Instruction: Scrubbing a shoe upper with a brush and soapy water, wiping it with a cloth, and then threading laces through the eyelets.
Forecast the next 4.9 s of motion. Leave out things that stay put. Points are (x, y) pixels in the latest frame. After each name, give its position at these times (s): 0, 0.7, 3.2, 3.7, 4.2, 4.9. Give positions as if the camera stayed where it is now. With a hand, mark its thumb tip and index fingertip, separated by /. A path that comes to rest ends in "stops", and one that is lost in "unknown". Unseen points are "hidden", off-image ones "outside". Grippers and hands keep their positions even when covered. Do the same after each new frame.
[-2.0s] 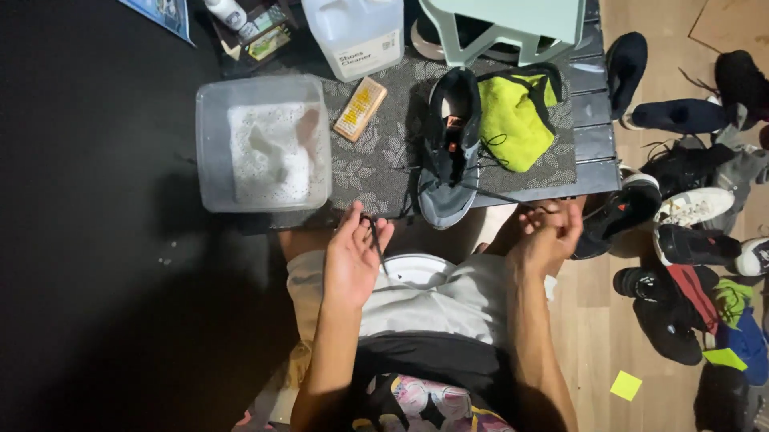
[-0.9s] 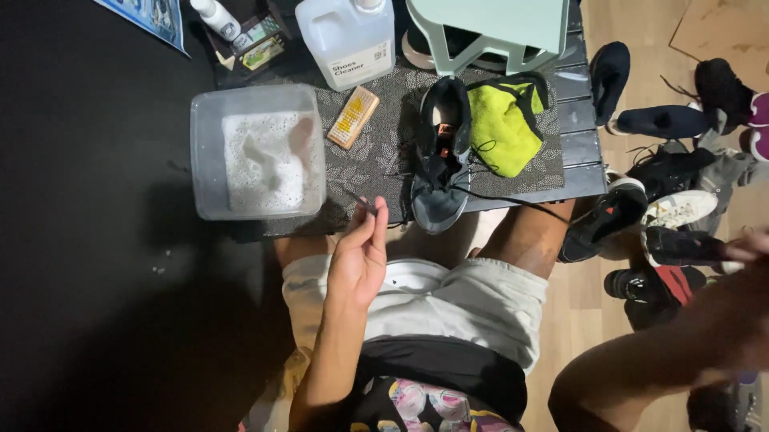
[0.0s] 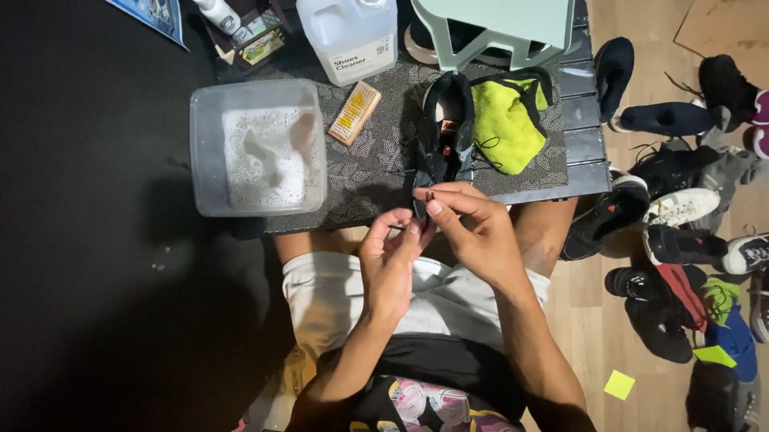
black and grey sneaker: (446, 144) (443, 154) (445, 159) (445, 153) stops
black shoelace: (430, 192) (482, 123) (440, 181) (430, 173) (429, 179) (436, 175)
left hand: (416, 224)/(412, 211) (463, 239)/(466, 230) (416, 217)/(429, 213) (427, 189)/(411, 156) (411, 176)/(406, 177) (422, 178)/(420, 178)
right hand: (428, 204)/(420, 195) outside/(624, 27) (449, 88)/(433, 60) outside/(737, 54) (713, 65)/(729, 30) (453, 170)/(456, 161)

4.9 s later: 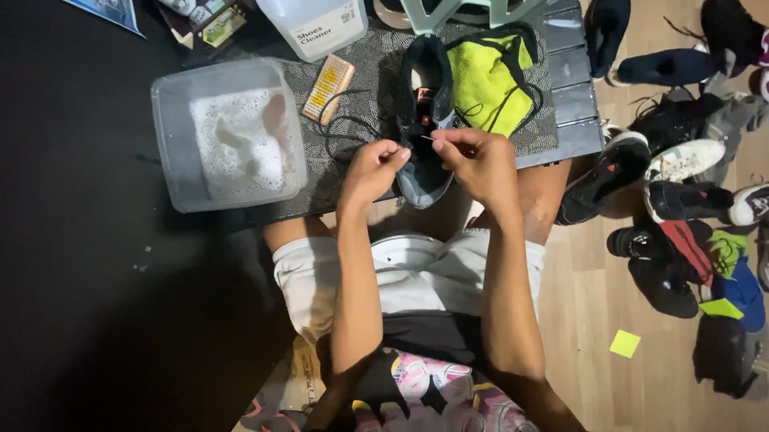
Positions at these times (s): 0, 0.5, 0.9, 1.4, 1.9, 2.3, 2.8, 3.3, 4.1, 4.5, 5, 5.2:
black shoelace: (418, 149) (409, 154) (409, 154) (411, 154) (410, 152) (411, 155) (408, 155) (410, 155) (407, 151) (378, 150) (371, 139) (368, 136)
left hand: (407, 153)/(405, 153) (401, 159)/(401, 161) (402, 159)/(402, 158) (403, 159)/(406, 152) (402, 159)/(401, 147) (405, 159)/(405, 154) (401, 160)/(404, 155) (401, 160)/(404, 155) (402, 154)/(401, 141) (323, 136)/(330, 130) unknown
right hand: (434, 142)/(437, 131) (422, 162)/(421, 157) (419, 162)/(419, 157) (421, 161)/(420, 158) (419, 157)/(421, 157) (420, 159)/(420, 156) (421, 163)/(419, 161) (417, 159)/(418, 159) (409, 160)/(410, 147) (419, 171)/(424, 152) stops

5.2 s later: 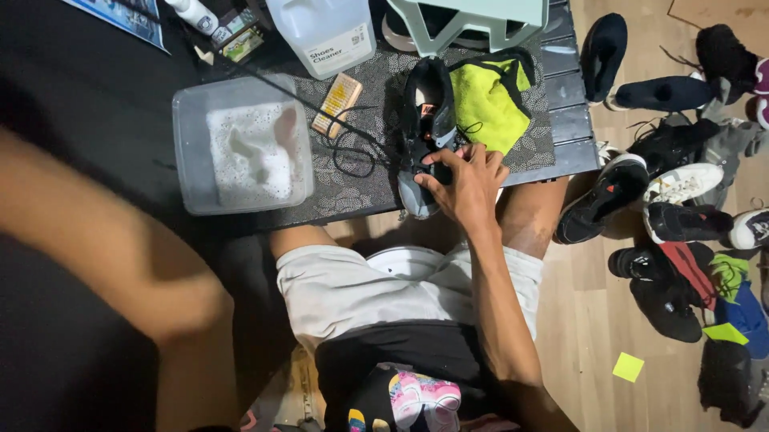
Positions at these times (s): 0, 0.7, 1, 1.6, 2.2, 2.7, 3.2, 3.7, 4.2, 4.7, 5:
black shoelace: (377, 147) (369, 136) (365, 135) (379, 171) (376, 173) (371, 183) (408, 173) (433, 166) (414, 162) (437, 169) (444, 166)
right hand: (421, 179)/(431, 163) (431, 181)/(433, 156) (450, 173)/(437, 151) (449, 166)/(447, 143) (449, 151)/(452, 145) (458, 164)/(448, 153) (458, 150)/(441, 139) (452, 172)/(459, 163) (448, 165)/(453, 169) (458, 166)/(455, 168) (458, 167)/(453, 169)

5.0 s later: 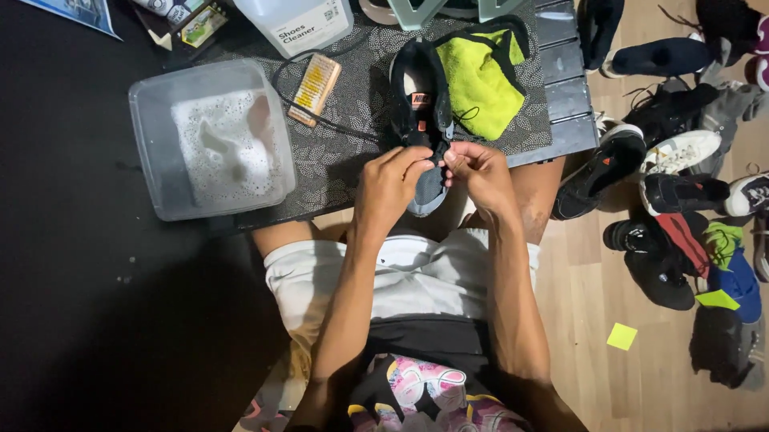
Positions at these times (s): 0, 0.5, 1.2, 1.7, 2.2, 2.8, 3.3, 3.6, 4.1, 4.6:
left hand: (432, 164)/(434, 152) (425, 151)/(424, 148) (418, 147)/(419, 138) (426, 149)/(427, 140) (433, 163)/(431, 146) (420, 159)/(425, 147) (418, 164)/(433, 147) (415, 159)/(426, 142) (424, 159)/(433, 154) (425, 159)/(431, 153)
right hand: (446, 152)/(441, 154) (444, 154)/(438, 153) (445, 150)/(446, 139) (440, 150)/(444, 140) (440, 146)/(442, 144) (473, 140)/(475, 135) (431, 163)/(440, 159) (438, 162)/(439, 158) stops

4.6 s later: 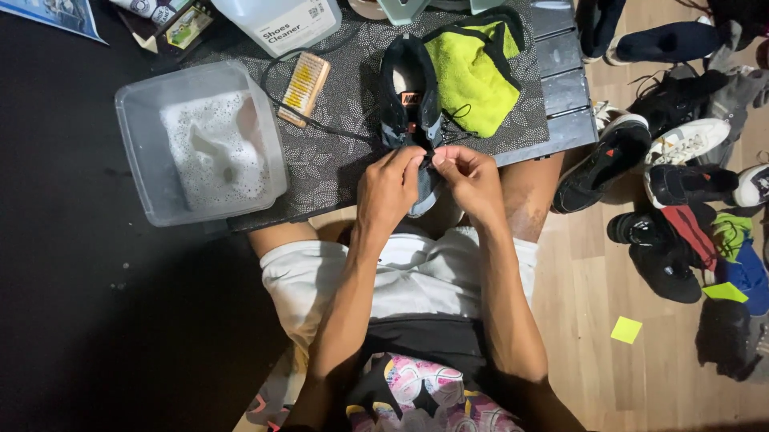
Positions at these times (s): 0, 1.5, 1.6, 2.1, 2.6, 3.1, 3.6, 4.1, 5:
black shoelace: (428, 155) (424, 156) (429, 155) (442, 147) (458, 149) (432, 158) (443, 153) (455, 156) (421, 145)
left hand: (417, 159)/(423, 152) (436, 153)/(421, 155) (427, 148)/(422, 153) (415, 145)/(416, 155) (419, 143)/(419, 148) (418, 148)/(417, 151) (417, 149)/(414, 149) (412, 156)/(415, 153) (382, 163)/(395, 148)
right hand: (432, 158)/(431, 155) (430, 161)/(431, 160) (428, 159)/(431, 158) (580, 114)/(571, 123) (741, 106)/(735, 84) (423, 165)/(429, 155) (463, 154)/(467, 147) (510, 150)/(520, 142) (399, 147)/(436, 128)

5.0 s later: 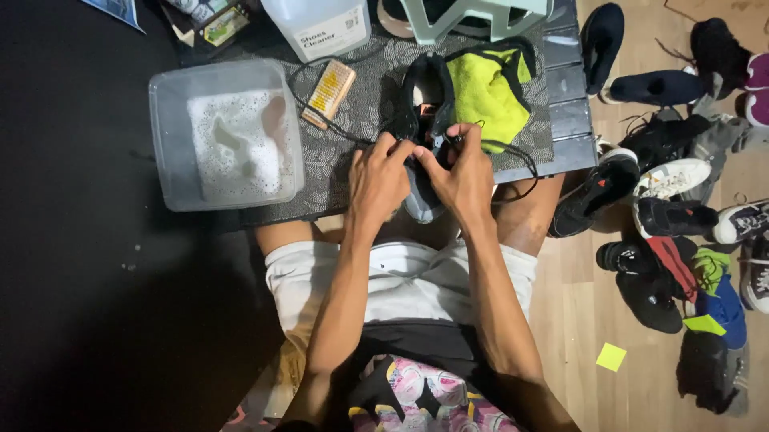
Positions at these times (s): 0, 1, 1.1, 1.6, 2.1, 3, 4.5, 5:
black and grey sneaker: (425, 133) (393, 128) (393, 128) (394, 125) (394, 123) (391, 125) (398, 122) (400, 125)
black shoelace: (439, 150) (400, 157) (400, 157) (409, 148) (391, 151) (379, 154) (358, 145) (337, 158)
left hand: (398, 165)/(412, 152) (357, 146)/(371, 116) (351, 133)/(354, 127) (392, 136)/(365, 138) (373, 145)/(376, 144) (372, 150)/(378, 151) (309, 131)/(327, 134) unknown
right hand: (417, 151)/(452, 136) (453, 126)/(443, 106) (475, 123)/(458, 97) (435, 137)/(432, 137) (402, 151)/(400, 144) (392, 153)/(392, 154) (394, 163)/(399, 154) (389, 166)/(405, 152)

